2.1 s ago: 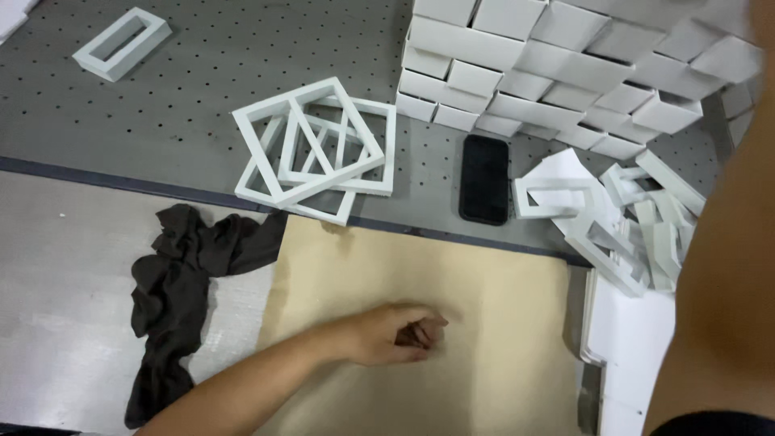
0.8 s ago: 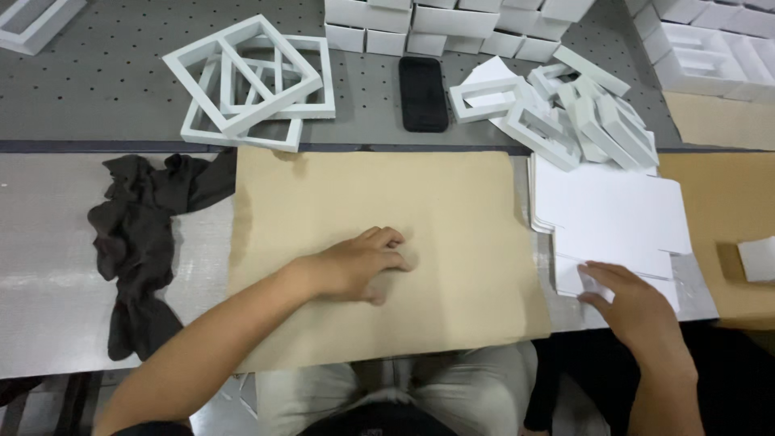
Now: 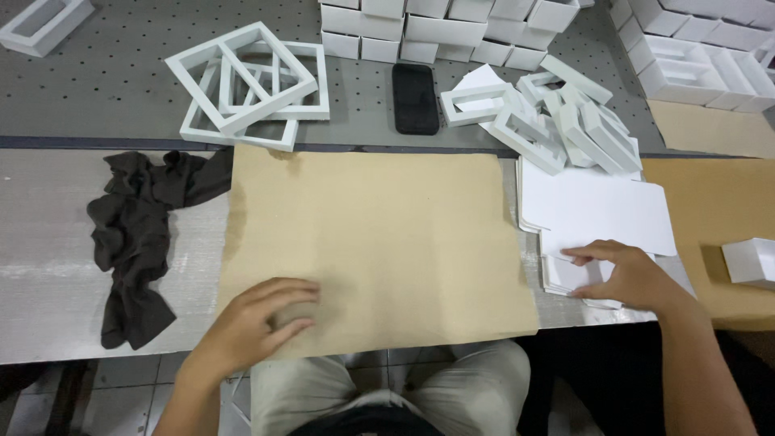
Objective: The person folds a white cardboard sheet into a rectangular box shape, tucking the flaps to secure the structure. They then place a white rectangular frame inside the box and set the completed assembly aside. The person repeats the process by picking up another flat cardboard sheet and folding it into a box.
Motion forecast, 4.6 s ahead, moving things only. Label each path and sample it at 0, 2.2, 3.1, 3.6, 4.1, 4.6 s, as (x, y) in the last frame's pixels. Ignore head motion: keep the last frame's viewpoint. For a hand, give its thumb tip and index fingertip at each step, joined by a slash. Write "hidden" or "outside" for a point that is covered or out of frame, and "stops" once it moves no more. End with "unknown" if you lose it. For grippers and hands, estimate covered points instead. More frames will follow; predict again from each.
white die-cut cardboard sheet: (601, 225) (515, 168) (374, 246) (377, 242) stops
small stack of flat white cardboard sheets: (601, 230) (515, 176) (377, 251) (385, 253) stops
left hand: (312, 324)/(321, 299) (340, 366)/(353, 285) (359, 341)/(354, 326) (369, 346)/(366, 307) (373, 334)/(365, 308) (368, 330)/(382, 301)
right hand: (575, 298)/(563, 251) (643, 299)/(649, 257) (401, 334)/(388, 314) (412, 323)/(389, 311) (411, 336)/(397, 298) (423, 308)/(404, 297)

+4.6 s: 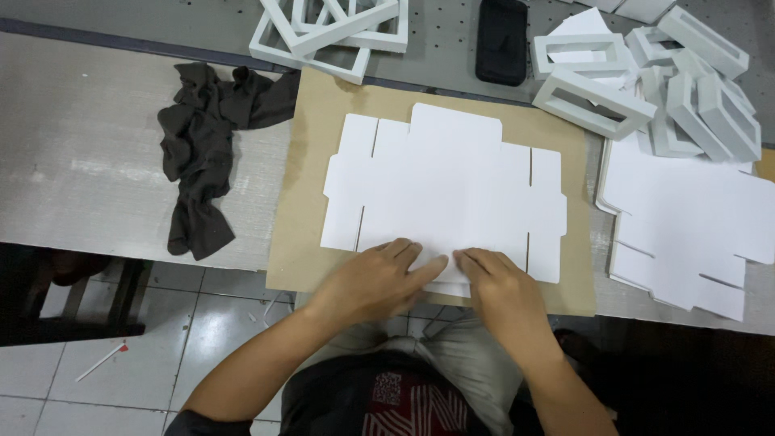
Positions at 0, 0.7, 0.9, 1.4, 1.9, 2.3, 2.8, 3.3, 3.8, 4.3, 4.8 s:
white die-cut cardboard sheet: (446, 196) (446, 186) (446, 185) (447, 183) (450, 176) (452, 173) stops
left hand: (420, 288)/(439, 261) (410, 242)/(425, 226) (419, 249)/(425, 223) (405, 234)/(418, 227) (417, 204)/(436, 191) (438, 227)/(440, 183) (445, 231)/(453, 190) (444, 230)/(456, 188) (453, 218)/(458, 189) (454, 208)/(459, 189) (456, 208)/(463, 189)
right hand: (479, 276)/(461, 261) (466, 248)/(459, 233) (460, 252)/(463, 227) (474, 235)/(469, 222) (472, 211)/(468, 196) (463, 215)/(469, 189) stops

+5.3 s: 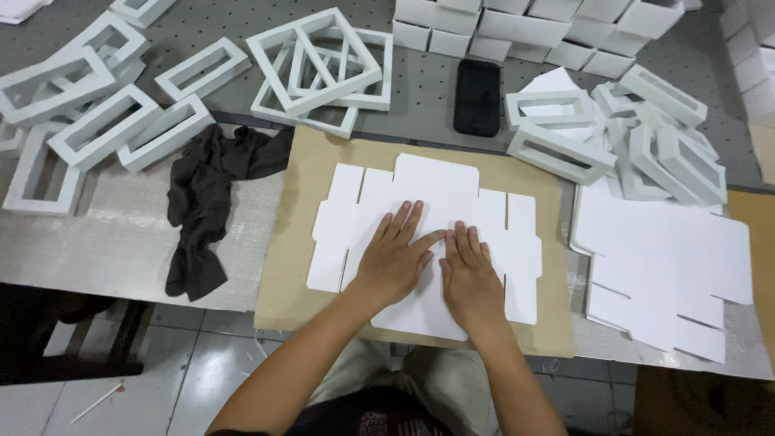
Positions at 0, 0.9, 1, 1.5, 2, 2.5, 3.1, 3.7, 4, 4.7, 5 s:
white die-cut cardboard sheet: (434, 213) (431, 216) (431, 217) (432, 216) (432, 215) (430, 221) (437, 225) (444, 234) (443, 223) stops
left hand: (432, 250)/(443, 231) (433, 249)/(441, 234) (434, 249)/(441, 234) (443, 250)/(440, 233) (446, 252)/(439, 233) (317, 240)/(346, 214) (389, 310)/(392, 306) (431, 327)/(448, 319) (415, 299)/(457, 269) (430, 308)/(435, 274) (422, 285)/(445, 266)
right hand: (442, 257)/(449, 233) (442, 258)/(447, 234) (442, 259)/(448, 234) (446, 263)/(452, 233) (449, 258)/(453, 230) (459, 257)/(448, 252) (480, 285)/(454, 273) (482, 293)/(509, 243) (518, 274)/(512, 254) (445, 309)/(444, 281) (463, 292)/(456, 286)

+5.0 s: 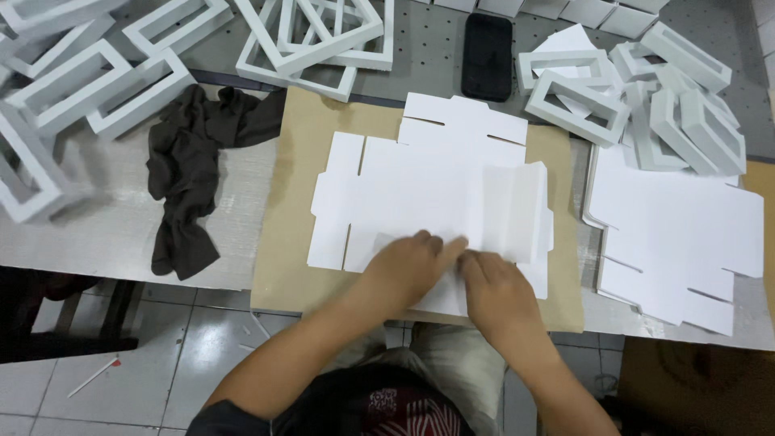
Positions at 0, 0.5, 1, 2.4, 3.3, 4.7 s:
white die-cut cardboard sheet: (455, 194) (454, 177) (457, 173) (445, 212) (448, 195) (453, 188)
left hand: (429, 262)/(454, 242) (443, 237)/(461, 220) (454, 244)/(464, 221) (403, 263)/(414, 254) (408, 248)/(428, 218) (421, 219)/(434, 207)
right hand: (473, 269)/(465, 263) (465, 235)/(472, 203) (463, 237)/(476, 202) (465, 303)/(476, 260) (469, 254)/(487, 216) (481, 222)/(479, 216)

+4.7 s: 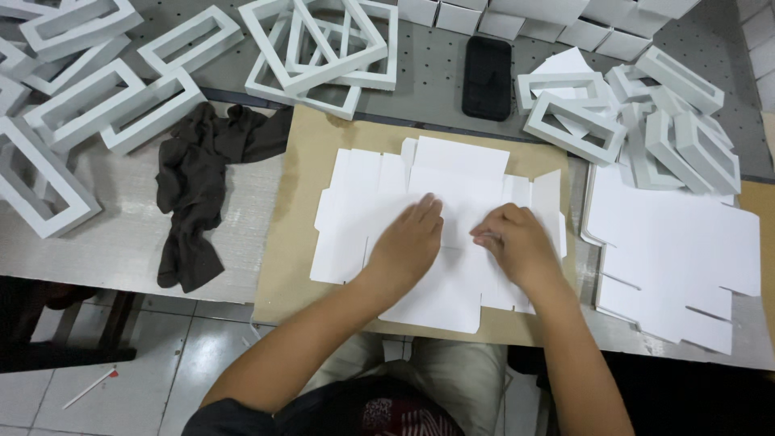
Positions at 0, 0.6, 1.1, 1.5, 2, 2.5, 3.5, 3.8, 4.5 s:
left hand: (421, 236)/(435, 225) (446, 241)/(447, 219) (449, 239)/(449, 216) (450, 240)/(451, 217) (440, 246)/(449, 215) (296, 229)/(339, 189) (409, 326)/(424, 318) (430, 288)/(447, 270) (427, 293)/(437, 276)
right hand: (481, 240)/(478, 234) (455, 254)/(466, 229) (456, 258)/(464, 228) (457, 253)/(465, 229) (452, 243)/(462, 222) (480, 249)/(475, 244) (539, 282)/(555, 233) (549, 270)/(544, 251) (458, 294)/(458, 272)

